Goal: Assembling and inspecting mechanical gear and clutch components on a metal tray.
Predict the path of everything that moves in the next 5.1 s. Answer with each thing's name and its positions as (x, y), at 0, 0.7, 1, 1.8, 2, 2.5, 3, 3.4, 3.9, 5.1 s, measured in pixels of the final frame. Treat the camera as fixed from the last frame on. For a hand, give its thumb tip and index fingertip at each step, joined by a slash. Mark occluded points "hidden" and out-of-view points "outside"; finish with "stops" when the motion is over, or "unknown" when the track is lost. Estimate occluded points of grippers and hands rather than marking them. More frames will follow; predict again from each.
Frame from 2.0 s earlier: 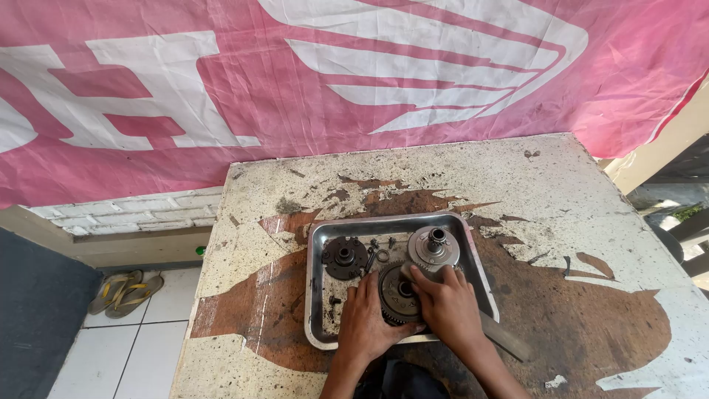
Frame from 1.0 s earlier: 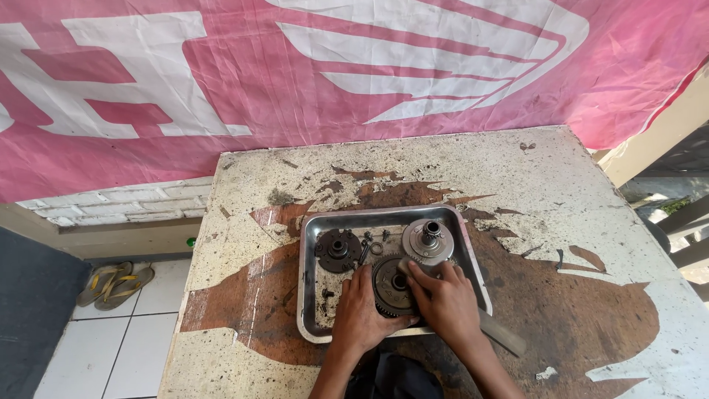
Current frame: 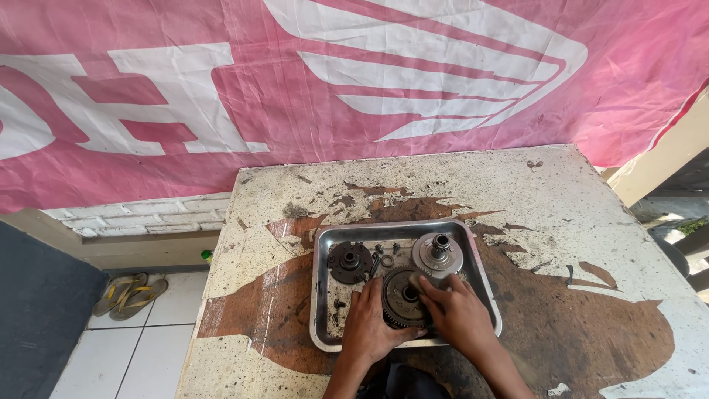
long flat metal file: (459, 324) (457, 315) (464, 319) (453, 309) (466, 322) (455, 310) (452, 309) (470, 327) (478, 341) (472, 326)
right hand: (423, 299)/(420, 281) (419, 294)/(416, 275) (429, 297)/(425, 279) (416, 284)/(416, 270) (429, 302)/(429, 284) (416, 283)/(418, 269) (414, 282)/(415, 268) (433, 307)/(431, 289) (430, 308)/(428, 282) (423, 298)/(417, 275)

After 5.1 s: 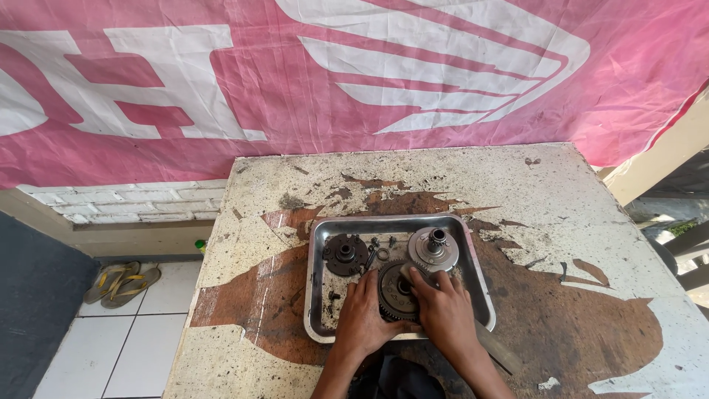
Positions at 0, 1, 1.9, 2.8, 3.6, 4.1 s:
long flat metal file: (464, 320) (487, 347) (485, 338) (464, 331) (462, 334) (453, 322)
left hand: (422, 333)/(374, 272) (411, 327)/(376, 263) (409, 326)/(375, 265) (419, 321)/(371, 267) stops
right hand: (417, 292)/(412, 269) (453, 319)/(445, 304) (432, 303)/(428, 281) (425, 301)/(417, 276) (426, 314)/(422, 291) (415, 296)/(414, 273)

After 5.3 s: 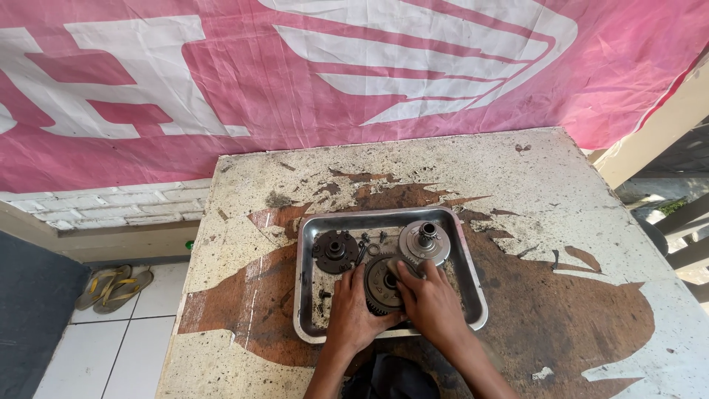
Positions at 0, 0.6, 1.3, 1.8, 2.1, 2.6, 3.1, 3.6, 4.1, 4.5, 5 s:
long flat metal file: (439, 314) (443, 301) (442, 311) (438, 299) (452, 327) (450, 328) (445, 317) (445, 306) (442, 294) (446, 320) (454, 327)
right hand: (402, 286)/(398, 265) (405, 273)/(402, 254) (406, 288)/(403, 265) (400, 273)/(398, 255) (416, 306)/(414, 284) (413, 304)/(410, 282) (408, 291)/(405, 269) (409, 280)/(407, 259) (407, 267)/(404, 250) (410, 297)/(405, 275) (418, 307)/(416, 287)

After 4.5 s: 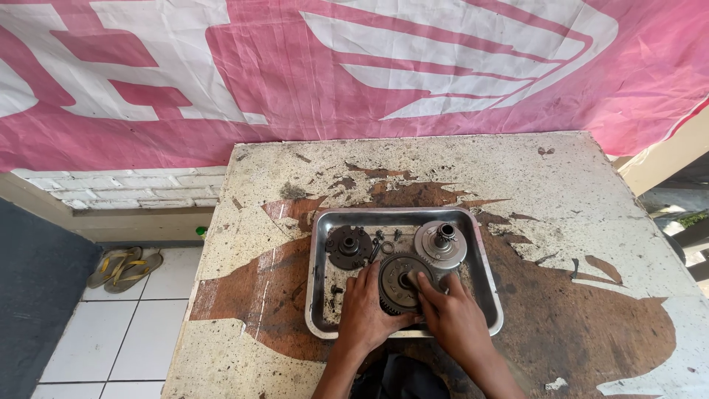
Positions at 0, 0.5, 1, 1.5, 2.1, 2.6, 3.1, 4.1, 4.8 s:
long flat metal file: (459, 324) (467, 332) (452, 315) (450, 303) (451, 290) (460, 307) (467, 331) (451, 308) (448, 300)
right hand: (422, 298)/(419, 275) (431, 308)/(429, 288) (416, 288)/(415, 266) (416, 273)/(415, 254) (411, 263)/(408, 246) (418, 282)/(415, 262) (430, 314)/(424, 283) (413, 279)/(410, 256) (412, 271)/(409, 250)

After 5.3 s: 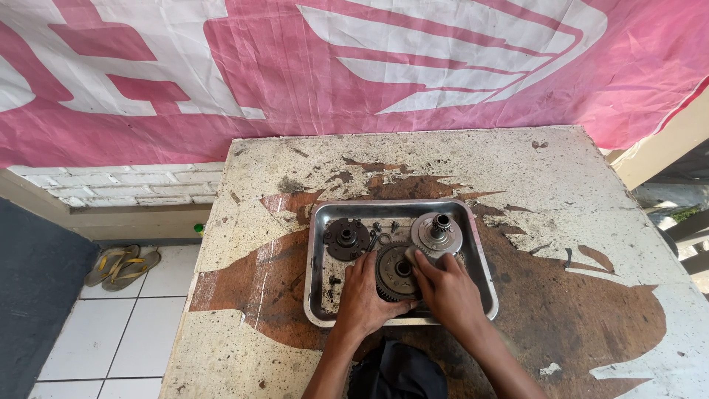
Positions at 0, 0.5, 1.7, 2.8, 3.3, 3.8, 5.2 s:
long flat metal file: (454, 300) (464, 315) (456, 301) (451, 272) (465, 293) (477, 316) (472, 301)
right hand: (415, 270)/(416, 251) (424, 295)/(421, 276) (418, 278)/(416, 257) (406, 252)/(410, 236) (418, 272)/(418, 254) (431, 293)/(425, 273) (424, 283)/(418, 264)

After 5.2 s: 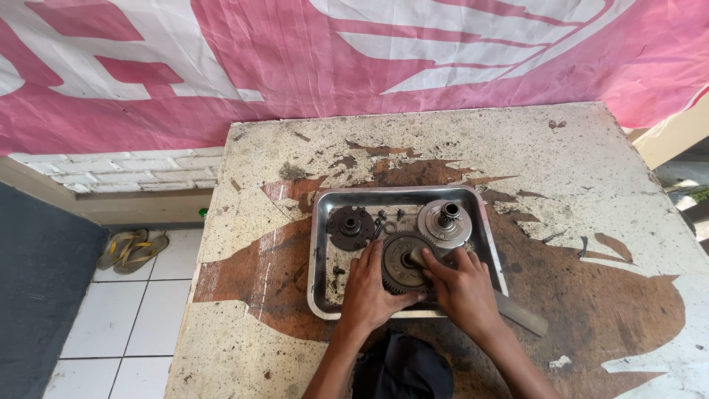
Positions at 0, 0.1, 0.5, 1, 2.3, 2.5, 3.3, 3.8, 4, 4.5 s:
long flat metal file: (480, 293) (467, 271) (489, 302) (469, 272) (474, 279) (486, 309) (472, 281) (488, 310) (474, 273) (496, 281)
right hand: (429, 274)/(423, 254) (417, 255)/(414, 235) (442, 286)/(430, 263) (420, 257)/(414, 235) (425, 259)/(420, 238) (437, 288)/(431, 265) (423, 262)/(418, 240) (439, 287)/(435, 265) (425, 252)/(421, 231) (449, 253)/(444, 234)

